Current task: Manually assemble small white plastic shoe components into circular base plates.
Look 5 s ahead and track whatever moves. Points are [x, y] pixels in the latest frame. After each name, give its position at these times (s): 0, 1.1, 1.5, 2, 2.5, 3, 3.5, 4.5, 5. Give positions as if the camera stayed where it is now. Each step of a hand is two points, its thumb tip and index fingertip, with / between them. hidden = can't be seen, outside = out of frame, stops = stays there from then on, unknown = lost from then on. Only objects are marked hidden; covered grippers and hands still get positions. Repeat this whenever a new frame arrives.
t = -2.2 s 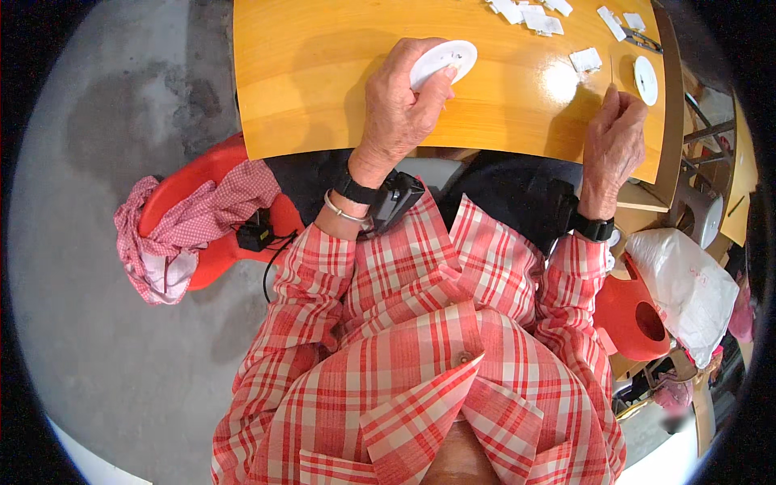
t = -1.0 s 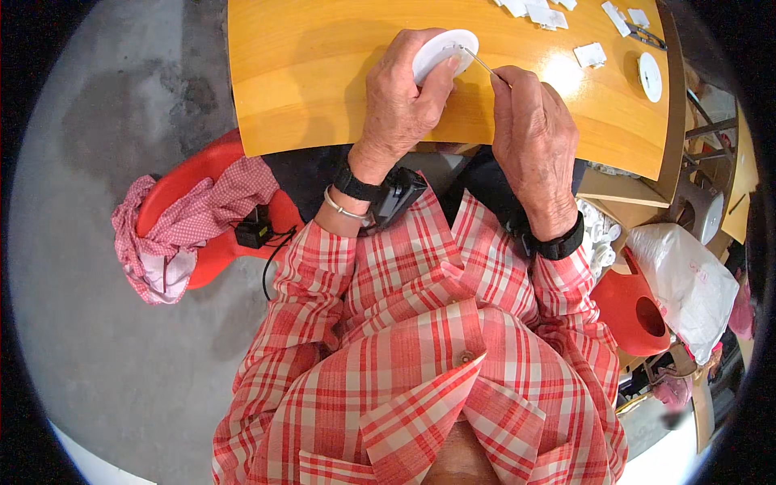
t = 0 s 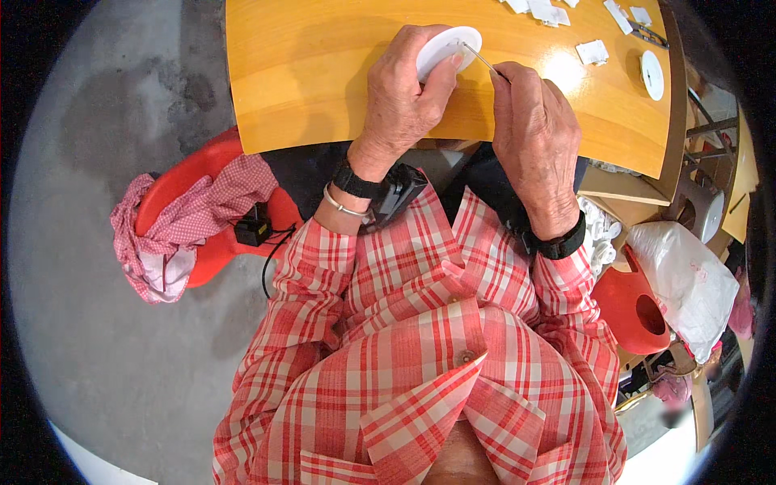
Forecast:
white round plastic base plate: [449, 52] [460, 54] [442, 58] [454, 58] [523, 103] [635, 213] hidden hidden hidden
small black-handled screwdriver: [492, 69] [499, 69] [610, 72] [603, 75] [614, 81] stops
white round plastic base plate: hidden hidden hidden hidden hidden outside outside outside [471, 26]
left hand: [453, 59]/[445, 39] [467, 69]/[469, 42] [448, 58]/[430, 38] [455, 61]/[442, 33] [515, 95]/[518, 82] [512, 60]/[516, 40] outside outside [445, 29]/[431, 7]
right hand: [494, 85]/[505, 76] [507, 74]/[508, 82] [606, 78]/[610, 81] [590, 79]/[599, 77] [539, 107]/[541, 99] [635, 225]/[629, 226] [577, 255]/[567, 256] [608, 120]/[608, 106] [494, 58]/[506, 32]

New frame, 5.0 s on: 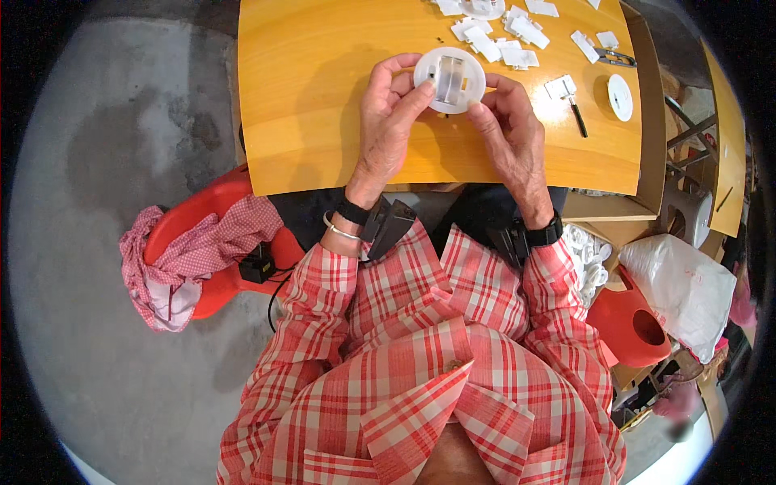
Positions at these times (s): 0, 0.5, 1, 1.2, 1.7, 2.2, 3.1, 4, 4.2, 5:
white round plastic base plate: [449, 80] [435, 90] [440, 87] [441, 87] [440, 85] [442, 81] [456, 89] [461, 89] stops
small white rectangular plastic cover: [521, 58] [521, 58] [521, 58] [526, 57] [516, 68] [511, 85] [478, 89] [466, 89] stops
left hand: [428, 83]/[417, 62] [430, 88]/[422, 67] [433, 87]/[420, 66] [435, 87]/[421, 65] [433, 85]/[419, 56] [434, 86]/[421, 55] [445, 99]/[435, 65] stops
right hand: [471, 106]/[481, 80] [512, 85]/[510, 81] [507, 70]/[542, 61] [504, 66]/[536, 50] [512, 76]/[520, 70] [514, 82]/[506, 71] [494, 92]/[503, 94] [479, 88]/[486, 90] [477, 89]/[484, 91] [479, 89]/[490, 85]

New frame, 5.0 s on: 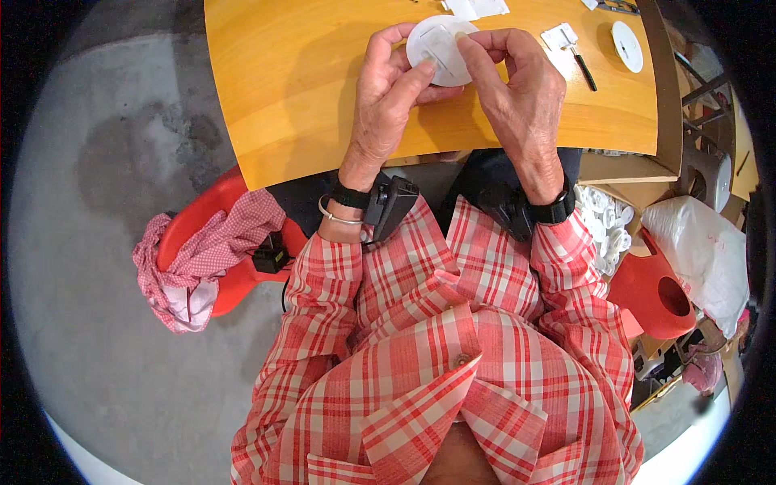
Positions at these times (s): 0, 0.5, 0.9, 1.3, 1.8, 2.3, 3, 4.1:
white round plastic base plate: [444, 51] [443, 50] [433, 58] [427, 54] [444, 59] [446, 65] [438, 60] [440, 58]
small white rectangular plastic cover: [445, 50] [443, 50] [432, 57] [427, 55] [445, 60] stops
left hand: [428, 62]/[418, 29] [428, 62]/[418, 29] [428, 60]/[411, 36] [422, 53]/[404, 25] [435, 60]/[417, 33] [444, 74]/[430, 38] [439, 64]/[429, 41] [397, 43]/[431, 40]
right hand: [465, 46]/[478, 41] [465, 46]/[478, 41] [455, 60]/[468, 56] [441, 79]/[458, 53] [465, 64]/[468, 48] [448, 56]/[461, 53] [465, 61]/[462, 42] [475, 56]/[464, 40]

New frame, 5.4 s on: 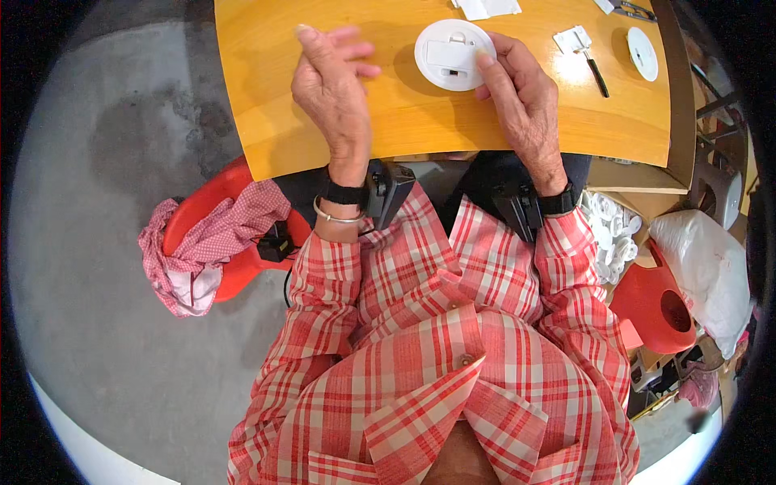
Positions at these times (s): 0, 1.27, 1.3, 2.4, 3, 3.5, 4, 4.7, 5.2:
left hand: [325, 29]/[346, 32] [399, 23]/[395, 35] [381, 21]/[382, 34] [413, 20]/[415, 18] [469, 67]/[461, 49] [470, 73]/[457, 50] [473, 76]/[461, 55] [467, 72]/[455, 46] [456, 59]/[455, 53]
right hand: [482, 59]/[478, 44] [489, 56]/[476, 43] [489, 56]/[476, 43] [491, 57]/[476, 37] [487, 63]/[480, 31] [485, 70]/[477, 49] [488, 71]/[479, 49] [483, 70]/[479, 49] [477, 76]/[480, 61]

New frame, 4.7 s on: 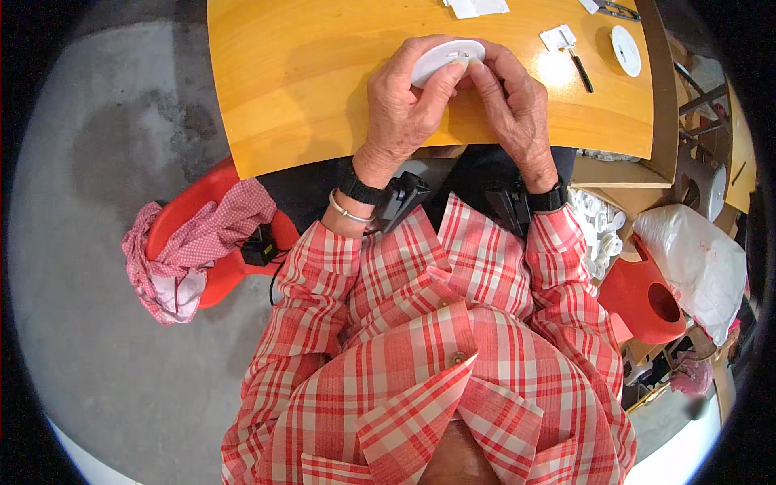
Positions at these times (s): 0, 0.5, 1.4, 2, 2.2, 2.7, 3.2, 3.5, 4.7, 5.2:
small black-handled screwdriver: [577, 63] [577, 63] [571, 79] [601, 65] [550, 69] [492, 75] [489, 77] [489, 76] [505, 82] [569, 57]
left hand: [455, 70]/[444, 44] [445, 56]/[443, 51] [436, 49]/[439, 41] [452, 63]/[445, 50] [457, 66]/[446, 48] [458, 71]/[448, 52] [460, 73]/[455, 57] [460, 73]/[454, 57] [448, 63]/[438, 44] [446, 64]/[436, 48]
right hand: [471, 68]/[467, 47] [465, 74]/[468, 59] [549, 61]/[557, 42] [596, 71]/[602, 77] [547, 75]/[552, 70] [500, 92]/[501, 79] [496, 95]/[497, 79] [495, 94]/[496, 80] [503, 93]/[515, 85] [562, 60]/[572, 64]

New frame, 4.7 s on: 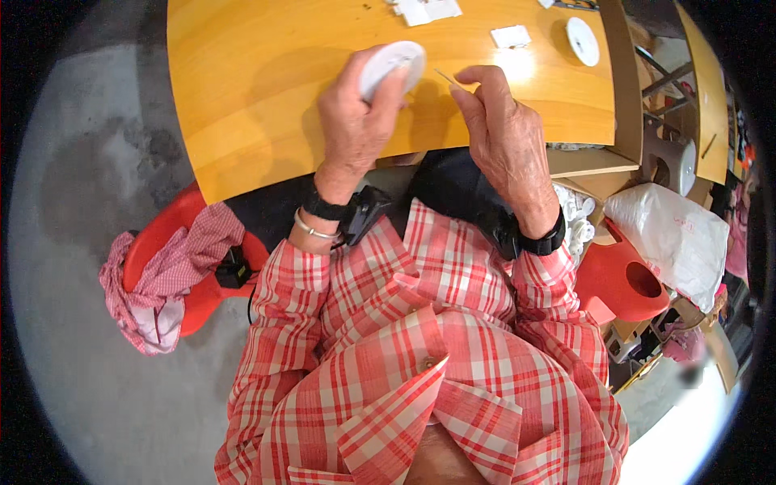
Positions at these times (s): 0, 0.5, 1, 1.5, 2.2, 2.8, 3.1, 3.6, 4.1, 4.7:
small black-handled screwdriver: [461, 86] [527, 54] [548, 85] stops
white round plastic base plate: [393, 70] [393, 74] [458, 106] [594, 196] hidden hidden hidden hidden hidden hidden
small white rectangular plastic cover: [393, 70] [393, 74] [458, 106] [594, 196] hidden hidden hidden hidden hidden hidden
white round plastic base plate: hidden hidden outside outside outside [344, 58] [357, 51] [363, 51] [363, 55] [363, 61]
small white rectangular plastic cover: hidden outside outside outside outside outside outside outside [453, 57] [431, 76]
left hand: [403, 72]/[393, 53] [401, 73]/[392, 58] [440, 93]/[438, 79] outside unknown
right hand: [460, 97]/[471, 87] [520, 58]/[531, 60] [469, 118]/[477, 89] [597, 200]/[588, 202] [559, 225]/[549, 229] outside outside outside [458, 71]/[449, 58] [442, 89]/[430, 76]

